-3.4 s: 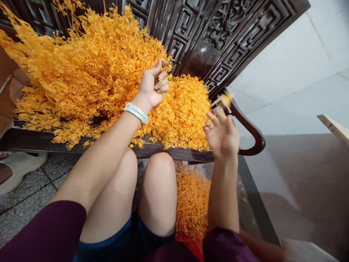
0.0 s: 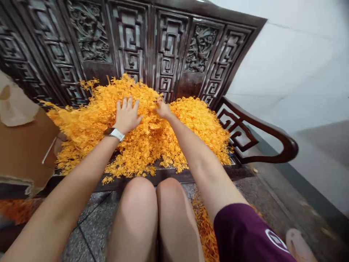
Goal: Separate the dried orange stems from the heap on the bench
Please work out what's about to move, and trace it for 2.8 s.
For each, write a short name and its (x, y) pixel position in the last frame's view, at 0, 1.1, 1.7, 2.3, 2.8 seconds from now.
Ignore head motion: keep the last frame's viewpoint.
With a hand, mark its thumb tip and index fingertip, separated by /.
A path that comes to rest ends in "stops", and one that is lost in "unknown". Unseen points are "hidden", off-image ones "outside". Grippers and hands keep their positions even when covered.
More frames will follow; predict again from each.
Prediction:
branched dried orange stem: hidden (194, 128) (268, 162) (294, 224) (225, 172)
left hand: (144, 116)/(140, 100) (138, 106)/(125, 95) (146, 111)/(133, 96) (273, 188)/(254, 197) (226, 153)/(220, 159)
right hand: (154, 108)/(154, 105) (207, 134)/(202, 138) (315, 171)/(308, 178) (302, 178)/(277, 185) (291, 181)/(249, 163)

